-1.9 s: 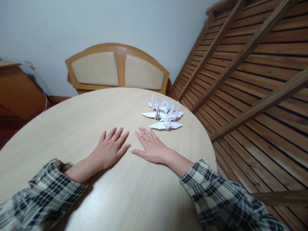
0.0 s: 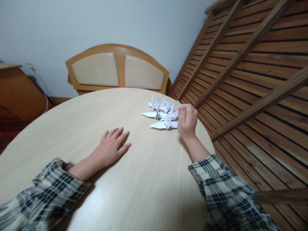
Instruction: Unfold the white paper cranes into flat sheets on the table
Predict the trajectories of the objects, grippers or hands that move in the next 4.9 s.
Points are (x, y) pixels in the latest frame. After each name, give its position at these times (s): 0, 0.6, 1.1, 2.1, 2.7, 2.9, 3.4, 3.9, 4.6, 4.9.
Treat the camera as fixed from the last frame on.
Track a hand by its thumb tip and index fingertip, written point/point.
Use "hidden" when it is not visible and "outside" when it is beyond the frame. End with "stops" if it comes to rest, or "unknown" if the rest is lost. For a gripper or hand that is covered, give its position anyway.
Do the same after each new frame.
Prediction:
white paper crane: (167, 124) (164, 125) (165, 124) (135, 136) (125, 137) (123, 132) (127, 134) (132, 136) (137, 129) (132, 129)
left hand: (130, 144)/(128, 133) (130, 144)/(128, 133) (130, 144)/(128, 133) (131, 135)/(132, 129) (121, 125)/(125, 123) (116, 120)/(120, 119) (122, 124)/(125, 122) (132, 131)/(132, 125) (131, 134)/(130, 120) (129, 130)/(126, 119)
right hand: (183, 108)/(178, 111) (164, 119)/(172, 121) (166, 123)/(170, 126) (138, 140)/(140, 140) (131, 142)/(137, 139) (135, 136)/(139, 141) (133, 132)/(135, 140) (138, 129)/(139, 137) (140, 129)/(137, 131) (138, 128)/(135, 135)

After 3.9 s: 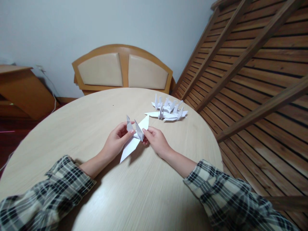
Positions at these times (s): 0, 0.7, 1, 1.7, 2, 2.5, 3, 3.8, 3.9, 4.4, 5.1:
white paper crane: (136, 136) (141, 129) (136, 129) (138, 126) (138, 124) (137, 127) (133, 133) (133, 136) (132, 136) (131, 137) (128, 133)
left hand: (136, 131)/(136, 125) (135, 134)/(133, 119) (133, 130)/(130, 119) (139, 136)/(135, 130) (135, 133)/(135, 130) (135, 133)/(137, 130) (132, 129)/(132, 128) (131, 130)/(135, 130) (132, 130)/(135, 130) (131, 129)/(133, 128) (129, 127)/(129, 126)
right hand: (141, 129)/(142, 136) (144, 129)/(140, 130) (141, 128)/(139, 135) (141, 133)/(139, 131) (141, 132)/(140, 130) (142, 132)/(143, 123) (144, 133)/(138, 136) (136, 140)/(141, 116) (135, 142)/(139, 116) (137, 139)/(138, 117) (139, 137)/(139, 140)

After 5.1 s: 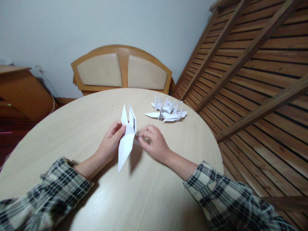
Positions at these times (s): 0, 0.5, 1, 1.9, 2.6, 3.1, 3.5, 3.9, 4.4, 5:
white paper crane: (128, 133) (133, 134) (136, 131) (135, 132) (134, 133) (133, 133) (134, 135) (134, 132) (134, 133) (134, 123)
left hand: (128, 128)/(128, 126) (133, 132)/(129, 124) (136, 135)/(134, 135) (132, 131)/(132, 133) (132, 131)/(131, 133) (132, 129)/(130, 129) (133, 131)/(134, 125) (135, 136)/(136, 125) (128, 130)/(129, 121) (130, 131)/(132, 132)
right hand: (138, 137)/(139, 141) (139, 137)/(141, 142) (139, 135)/(140, 137) (139, 133)/(141, 131) (133, 138)/(137, 135) (138, 134)/(144, 131) (138, 136)/(134, 127) (141, 137)/(139, 131) (141, 133)/(140, 131) (144, 128)/(141, 132)

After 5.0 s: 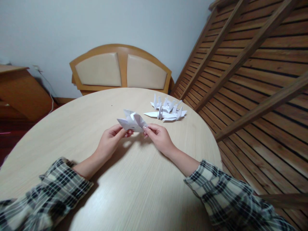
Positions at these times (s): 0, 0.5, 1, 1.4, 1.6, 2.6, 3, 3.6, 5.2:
white paper crane: (133, 123) (135, 129) (133, 129) (136, 132) (135, 131) (132, 132) (131, 133) (129, 130) (124, 130)
left hand: (129, 131)/(131, 132) (129, 130)/(125, 124) (132, 131)/(131, 128) (135, 135)/(134, 129) (132, 133)/(132, 127) (128, 128)/(128, 131) (124, 125)/(126, 130) (119, 123)/(120, 130) (120, 122)/(123, 123)
right hand: (143, 128)/(140, 132) (143, 131)/(146, 127) (141, 130)/(140, 135) (145, 133)/(137, 128) (140, 134)/(139, 131) (139, 137)/(137, 123) (134, 145)/(134, 132) (137, 140)/(134, 131) (134, 147)/(136, 126)

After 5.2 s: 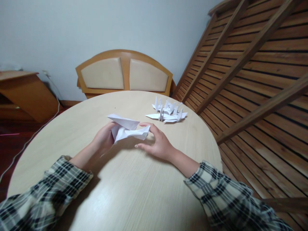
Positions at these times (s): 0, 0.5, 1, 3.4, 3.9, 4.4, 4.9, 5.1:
white paper crane: (128, 130) (126, 128) (126, 128) (104, 119) (101, 119) stops
white paper crane: (160, 116) (160, 116) (160, 116) (160, 116) (151, 114) (129, 121) (136, 130) (137, 132)
left hand: (124, 123)/(126, 124) (122, 123)/(122, 126) (113, 117)/(113, 125) (110, 126)/(104, 117) (136, 132)/(138, 127) (130, 124)/(139, 126) (136, 129)/(139, 131) (138, 132)/(141, 134)
right hand: (136, 146)/(138, 126) (146, 136)/(140, 136) (154, 127)/(151, 131) (149, 133)/(146, 129) (150, 125)/(152, 113) (138, 142)/(129, 131) (144, 133)/(143, 127) (141, 136)/(141, 129)

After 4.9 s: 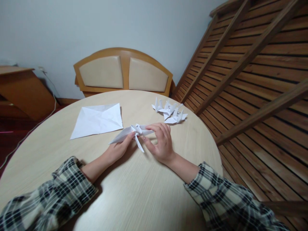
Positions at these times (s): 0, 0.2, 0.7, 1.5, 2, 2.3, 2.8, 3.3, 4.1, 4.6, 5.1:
white paper crane: (136, 133) (137, 136) (140, 137) (134, 136) (138, 133) (140, 132) (144, 129) (139, 135) (140, 134) (139, 136) (138, 142)
left hand: (135, 131)/(139, 133) (137, 135)/(140, 136) (136, 133)/(138, 139) (135, 132)/(134, 140) (135, 132)/(140, 139) (141, 136)/(141, 140) (142, 140)/(141, 129) (136, 133)/(133, 141) (138, 135)/(136, 135) (136, 136)/(136, 135) (137, 133)/(136, 137)
right hand: (144, 136)/(143, 130) (141, 139)/(141, 131) (151, 129)/(152, 132) (141, 140)/(140, 139) (140, 136)/(143, 137) (142, 132)/(144, 136) (148, 127)/(150, 131) (143, 132)/(142, 133) (141, 136)/(140, 132) (140, 136)/(142, 128) (141, 134)/(140, 130)

